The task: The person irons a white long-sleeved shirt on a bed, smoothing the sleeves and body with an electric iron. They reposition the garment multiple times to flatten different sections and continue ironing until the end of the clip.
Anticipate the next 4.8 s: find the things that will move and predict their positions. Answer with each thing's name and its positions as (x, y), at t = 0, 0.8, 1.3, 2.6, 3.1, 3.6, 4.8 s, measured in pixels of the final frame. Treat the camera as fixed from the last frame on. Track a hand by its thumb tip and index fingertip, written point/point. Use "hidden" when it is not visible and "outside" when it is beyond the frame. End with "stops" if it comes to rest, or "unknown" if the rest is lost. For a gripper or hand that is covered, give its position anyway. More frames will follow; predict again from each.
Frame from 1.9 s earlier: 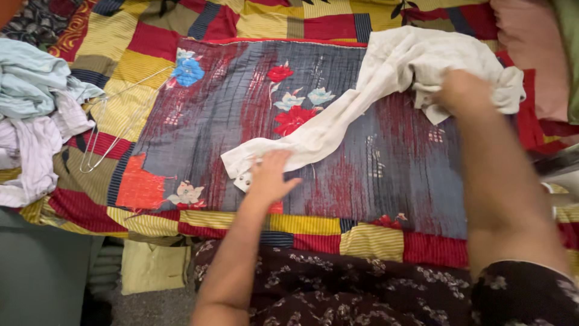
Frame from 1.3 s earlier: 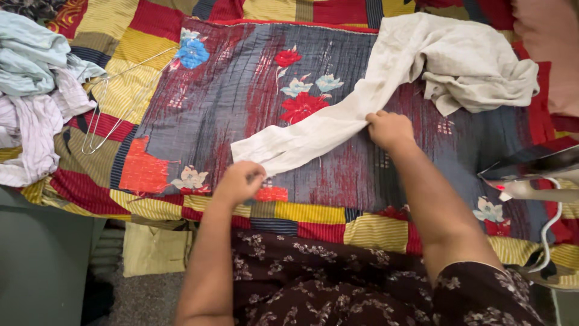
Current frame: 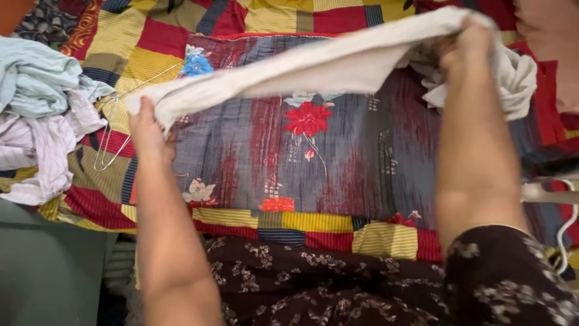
white long-sleeved shirt: (389, 50) (400, 116) (390, 111) (392, 99) stops
cream and chrome electric iron: (547, 177) (547, 177) (547, 177) (547, 177) outside (422, 131) (372, 106)
left hand: (144, 98)/(150, 97) (189, 165)/(185, 167) (187, 164)/(186, 170) (218, 161)/(191, 151) (295, 168)/(289, 153) (295, 172)/(296, 158) (297, 168)/(295, 156)
right hand: (468, 15)/(461, 12) (435, 141)/(467, 139) (370, 89)/(379, 88) outside outside (449, 121)/(444, 126) (373, 79)/(388, 80)

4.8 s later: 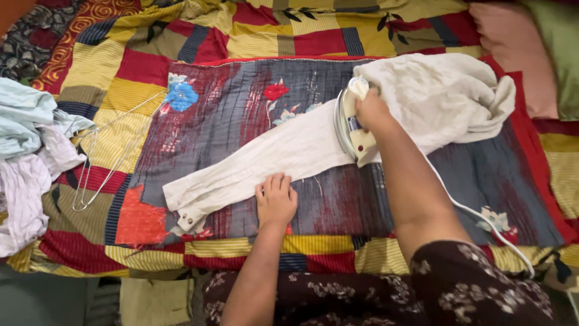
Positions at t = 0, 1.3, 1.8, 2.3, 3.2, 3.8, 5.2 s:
white long-sleeved shirt: (389, 118) (389, 118) (389, 118) (389, 118) (389, 118) (389, 118) (354, 113)
cream and chrome electric iron: (356, 123) (352, 148) (342, 143) (333, 126) (321, 121) (328, 150) (307, 140)
left hand: (291, 189)/(288, 177) (289, 183)/(285, 172) (290, 185)/(285, 172) (289, 185)/(284, 175) (289, 186)/(285, 175) (195, 175)/(185, 169) (165, 173)/(163, 175)
right hand: (356, 99)/(369, 98) (350, 127)/(365, 127) (344, 121)/(357, 123) (330, 103)/(344, 104) (318, 97)/(330, 99) (322, 130)/(336, 128) (301, 119)/(314, 120)

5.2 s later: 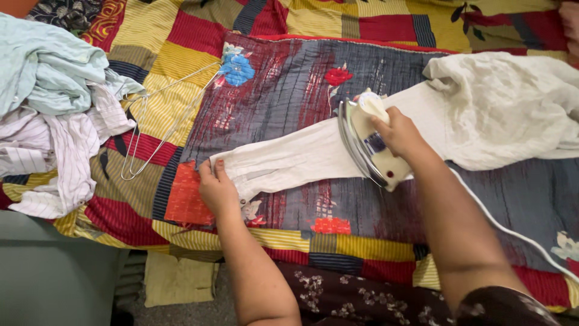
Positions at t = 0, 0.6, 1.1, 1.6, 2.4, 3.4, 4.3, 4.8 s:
white long-sleeved shirt: (434, 118) (434, 112) (425, 115) (431, 117) (413, 116) stops
cream and chrome electric iron: (372, 141) (368, 156) (350, 136) (345, 156) (296, 144) (256, 153) (332, 154) (288, 169)
left hand: (218, 159)/(213, 160) (225, 159)/(216, 162) (219, 156)/(215, 160) (219, 157)/(213, 158) (216, 158)/(212, 161) (217, 160)/(216, 163) (239, 192)/(228, 192) (236, 190)/(227, 193)
right hand: (372, 118)/(383, 120) (369, 136)/(379, 136) (348, 113)/(358, 116) (341, 135)/(353, 136) (290, 130)/(303, 118) (242, 141)/(254, 125) (337, 154)/(338, 139) (285, 174)/(294, 156)

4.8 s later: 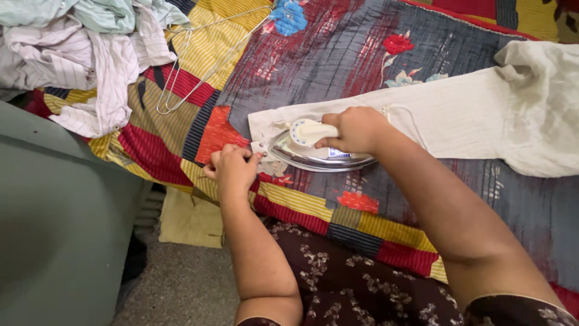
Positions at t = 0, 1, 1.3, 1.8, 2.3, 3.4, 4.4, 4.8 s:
cream and chrome electric iron: (321, 145) (323, 153) (372, 150) (355, 128) (324, 129) (288, 115) (351, 140) (373, 147)
left hand: (261, 155)/(252, 157) (251, 137)/(244, 143) (258, 145)/(241, 155) (256, 128)/(245, 136) (249, 127)/(245, 132) (246, 127)/(237, 122) (289, 124)/(286, 110) (323, 134)/(315, 117)
right hand: (318, 150)/(330, 131) (320, 157)/(333, 137) (370, 146)/(386, 135) (350, 120)/(365, 105) (323, 128)/(334, 110) (281, 92)/(298, 90) (350, 122)/(365, 115) (376, 125)/(394, 125)

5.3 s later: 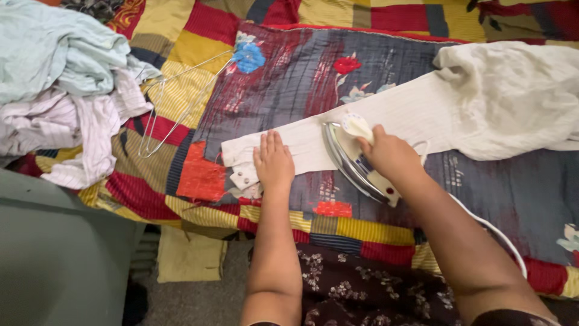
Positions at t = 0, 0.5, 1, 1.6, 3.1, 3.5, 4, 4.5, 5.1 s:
cream and chrome electric iron: (360, 159) (340, 148) (354, 152) (335, 114) (422, 156) (414, 140) (403, 110) (443, 141) (416, 93)
left hand: (286, 148)/(274, 133) (305, 143)/(286, 127) (309, 144)/(294, 128) (314, 148)/(301, 131) (334, 139)/(323, 117) (361, 135)/(354, 114) (362, 135)/(354, 114) (381, 129)/(371, 110) (380, 132)/(373, 113)
right hand: (360, 140)/(377, 138) (339, 130)/(356, 131) (352, 131)/(368, 132) (335, 92)/(351, 92) (423, 136)/(438, 136) (417, 120)/(433, 124) (406, 88)/(419, 90) (451, 117)/(466, 122) (423, 69)/(435, 69)

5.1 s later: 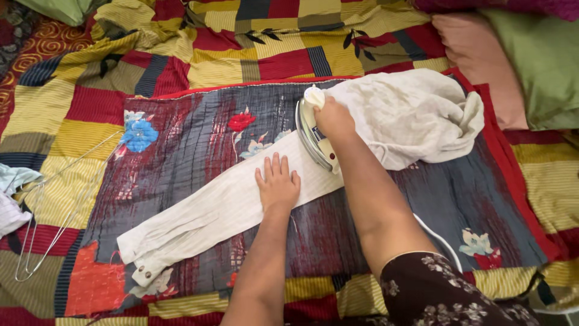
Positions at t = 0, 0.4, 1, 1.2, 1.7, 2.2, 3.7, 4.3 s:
cream and chrome electric iron: (318, 129) (345, 185) (330, 139) (327, 133) (341, 198) (321, 157) (266, 191) (190, 211)
left hand: (294, 174)/(283, 156) (296, 177)/(283, 157) (265, 214)/(250, 199) (260, 210)/(250, 198) (259, 215)/(248, 198) (267, 226)/(255, 203) (141, 237)/(134, 239) (134, 235)/(125, 233)
right hand: (316, 108)/(328, 104) (341, 161)/(357, 159) (332, 114)/(346, 115) (326, 107)/(337, 105) (337, 172)/(357, 172) (318, 131)/(333, 134) (275, 185)/(268, 172) (190, 206)/(191, 188)

